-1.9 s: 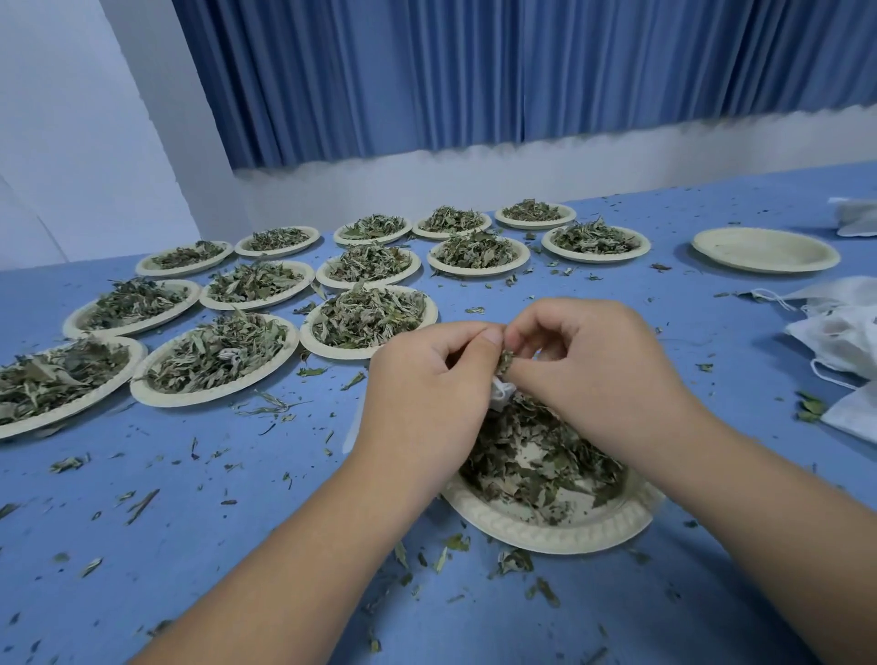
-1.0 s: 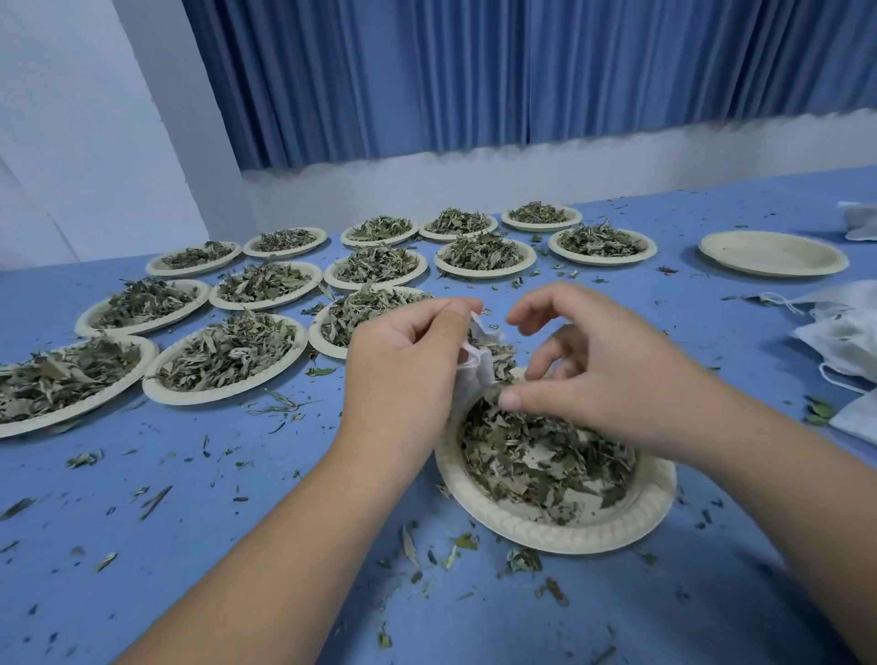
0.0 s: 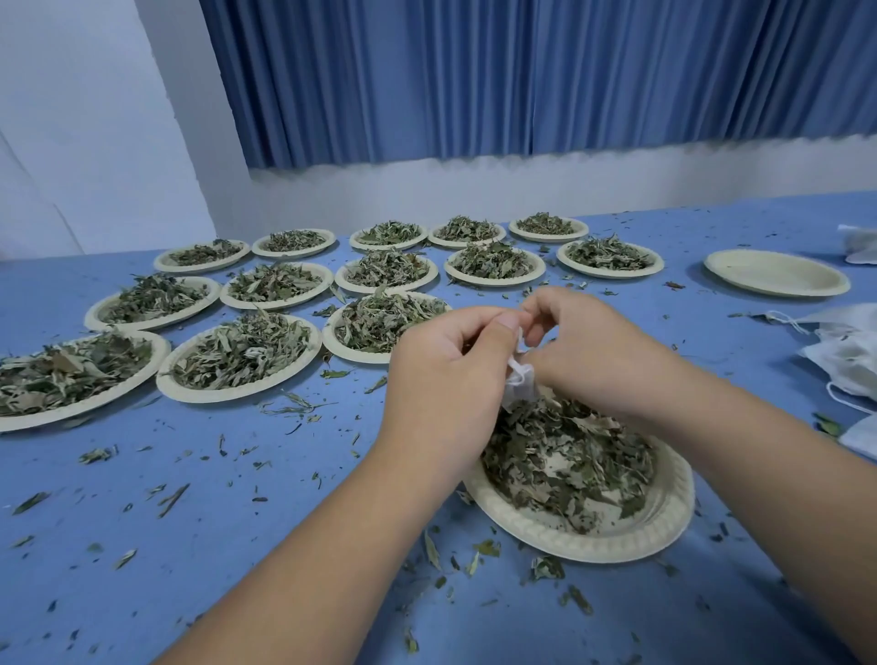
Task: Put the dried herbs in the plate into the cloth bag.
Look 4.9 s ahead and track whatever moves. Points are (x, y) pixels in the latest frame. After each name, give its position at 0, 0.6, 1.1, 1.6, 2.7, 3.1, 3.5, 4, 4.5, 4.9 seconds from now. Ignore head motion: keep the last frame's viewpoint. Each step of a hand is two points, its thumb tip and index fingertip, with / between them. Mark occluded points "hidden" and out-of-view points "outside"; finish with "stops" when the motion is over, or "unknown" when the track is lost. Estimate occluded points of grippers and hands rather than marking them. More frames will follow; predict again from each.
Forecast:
white cloth drawstring bag: (518, 384) (492, 365) (493, 371) (497, 386) (500, 339) (464, 331) (443, 314) (475, 366) (474, 382) (483, 388)
bunch of dried herbs: hidden hidden hidden hidden hidden (552, 454) (532, 455) (523, 457) (511, 462) (563, 418)
left hand: (509, 314)/(545, 328) (466, 299)/(496, 304) (473, 302)/(500, 305) (490, 312)/(519, 325) (505, 366)/(466, 391) (450, 305)/(473, 371) (407, 307)/(398, 349) (459, 344)/(453, 301) (466, 333)/(474, 341) (477, 334)/(487, 352)
right hand: (514, 370)/(514, 345) (515, 363)/(502, 347) (499, 345)/(511, 334) (473, 369)/(448, 353) (493, 357)/(497, 347) (522, 347)/(519, 347) (519, 512)/(478, 394) (504, 491)/(473, 433) (499, 464)/(548, 469) (528, 419)/(523, 416)

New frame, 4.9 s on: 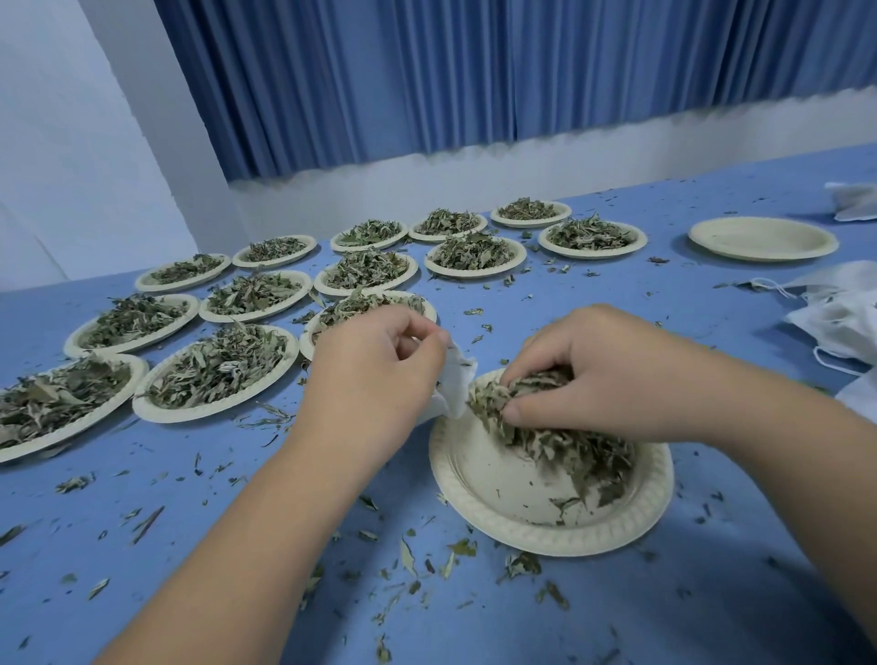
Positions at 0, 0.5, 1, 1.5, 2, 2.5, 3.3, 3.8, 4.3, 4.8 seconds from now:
white cloth drawstring bag: (449, 384) (340, 429) (479, 404) (471, 397) (470, 385) (487, 392) (458, 371) (483, 392) (458, 368) (507, 402)
bunch of dried herbs: (528, 409) (520, 396) (503, 362) (485, 362) (477, 362) (473, 355) (468, 346) (466, 346) (463, 347) hidden
left hand: (440, 329)/(450, 347) (487, 351)/(495, 368) (475, 331)/(484, 353) (465, 321)/(476, 342) (461, 315)/(473, 336) (482, 324)/(494, 346) (442, 304)/(462, 325) (475, 319)/(487, 338) (436, 298)/(454, 318) (505, 326)/(514, 355)
right hand: (492, 412)/(488, 409) (491, 401)/(517, 425) (471, 380)/(486, 354) (475, 376)/(465, 351) (473, 356)/(467, 344) (481, 367)/(489, 363) (479, 370)/(482, 332) (479, 363)/(460, 369) (480, 343)/(480, 301) (502, 364)/(492, 370)

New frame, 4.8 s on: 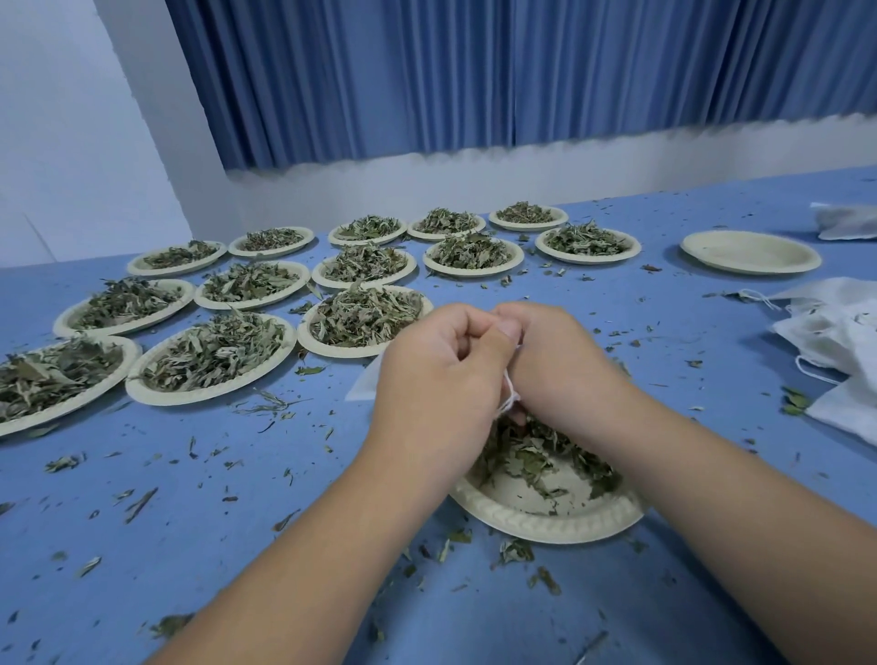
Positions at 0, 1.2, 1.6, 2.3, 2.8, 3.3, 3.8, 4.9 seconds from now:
white cloth drawstring bag: (506, 395) (489, 381) (504, 378) (469, 363) (444, 346) (446, 344) (492, 382) (355, 413)
bunch of dried herbs: hidden (591, 443) (591, 443) (583, 433) (563, 435) (553, 442) (552, 397) (521, 380)
left hand: (508, 321)/(516, 349) (483, 305)/(495, 330) (518, 327)/(526, 333) (449, 309)/(470, 318) (419, 287)/(446, 296) (419, 296)/(435, 297) (480, 327)/(496, 328) (497, 329)/(523, 349)
right hand: (501, 359)/(492, 364) (482, 348)/(478, 340) (492, 349)/(493, 340) (581, 492)/(507, 392) (554, 473)/(492, 407) (550, 441)/(508, 441) (549, 414)/(530, 400) (495, 395)/(490, 373)

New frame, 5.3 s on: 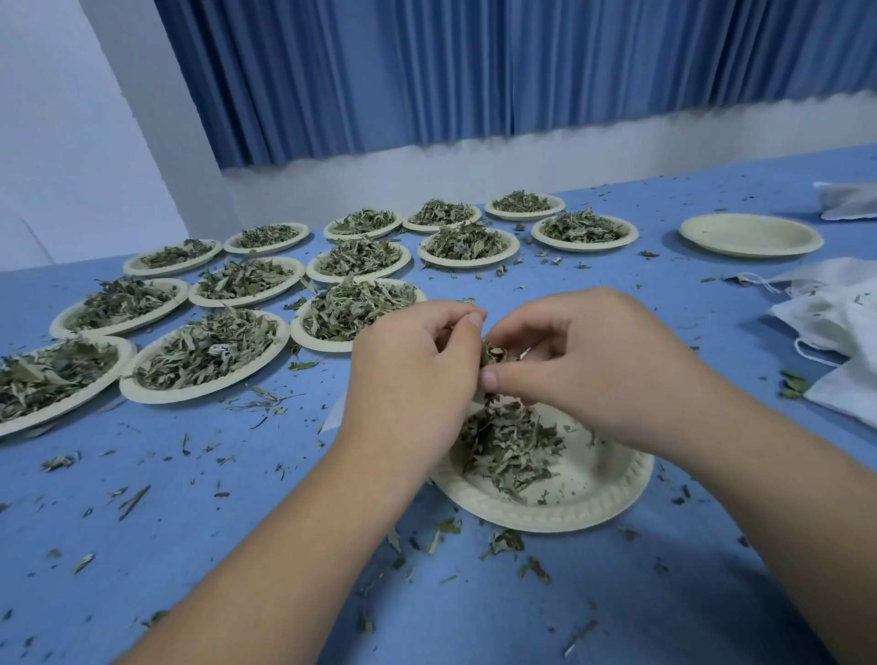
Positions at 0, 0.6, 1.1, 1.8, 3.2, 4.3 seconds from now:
white cloth drawstring bag: (336, 414) (481, 386) (488, 385) (462, 358) (499, 372) (495, 380)
bunch of dried herbs: (493, 359) (490, 351) (482, 345) (469, 337) hidden hidden
left hand: (476, 310)/(504, 322) (475, 309)/(503, 327) (476, 311)/(504, 334) (441, 293)/(467, 298) (489, 305)/(517, 326) (479, 303)/(499, 311)
right hand: (471, 379)/(473, 345) (476, 369)/(479, 348) (482, 363)/(467, 362) (481, 319)/(470, 312) (482, 364)/(476, 342) (467, 336)/(466, 347)

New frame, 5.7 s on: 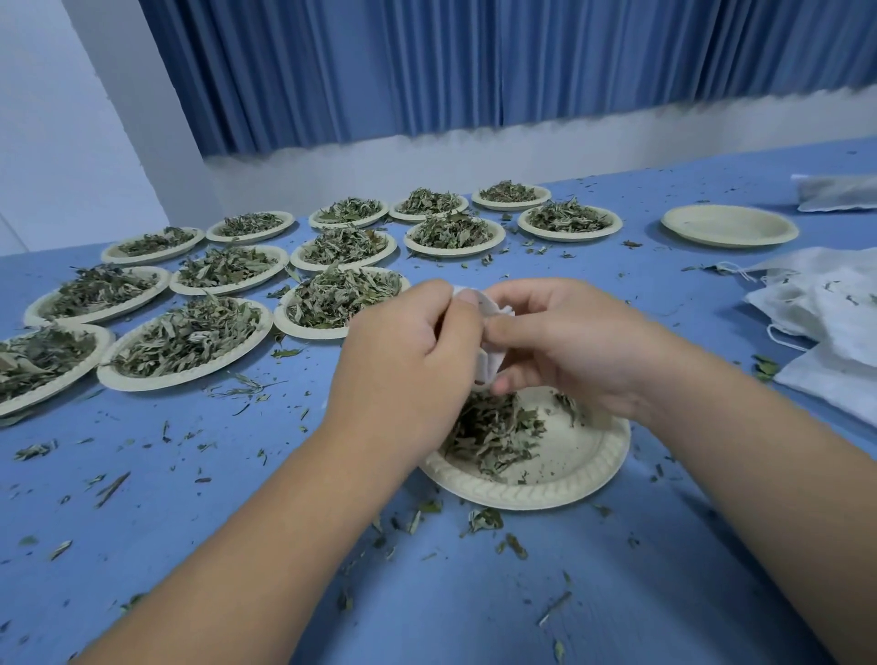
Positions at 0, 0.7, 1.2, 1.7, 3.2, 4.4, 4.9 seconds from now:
white cloth drawstring bag: (489, 350) (493, 343) (365, 342) (437, 314) (388, 294) (456, 330) (481, 322)
bunch of dried herbs: (493, 432) (493, 432) (493, 432) (493, 432) (480, 428) (515, 340) (514, 341)
left hand: (470, 293)/(456, 354) (468, 287)/(442, 354) (501, 298)/(467, 359) (403, 260)/(384, 327) (344, 239)/(341, 306) (453, 298)/(412, 359) (488, 321)/(444, 377)
right hand: (462, 331)/(450, 328) (469, 336)/(457, 326) (479, 331)/(477, 358) (555, 404)/(532, 372) (467, 473)/(416, 398) (478, 350)/(500, 362) (471, 359)/(468, 357)

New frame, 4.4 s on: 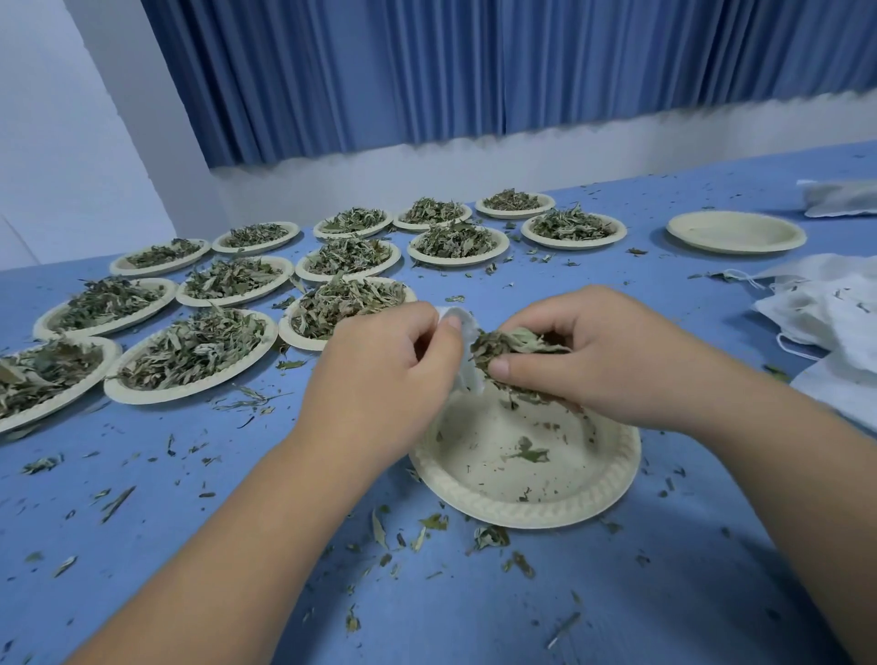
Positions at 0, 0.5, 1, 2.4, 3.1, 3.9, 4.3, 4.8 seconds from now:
white cloth drawstring bag: (460, 343) (485, 335) (480, 342) (461, 343) (481, 352) (461, 339) (410, 324) (414, 304)
bunch of dried herbs: (521, 357) (519, 357) (511, 363) (468, 342) (482, 330) (461, 317) (383, 276) hidden
left hand: (457, 311)/(416, 372) (492, 334)/(449, 390) (483, 330)/(458, 375) (444, 288)/(425, 356) (470, 304)/(455, 366) (441, 280)/(427, 354) (382, 261)/(377, 326) (388, 277)/(383, 333)
right hand: (483, 363)/(506, 375) (476, 372)/(473, 370) (476, 368)/(480, 383) (489, 301)/(478, 305) (470, 348)/(470, 336) (470, 320)/(450, 290) (398, 313)/(386, 302) (405, 312)/(403, 327)

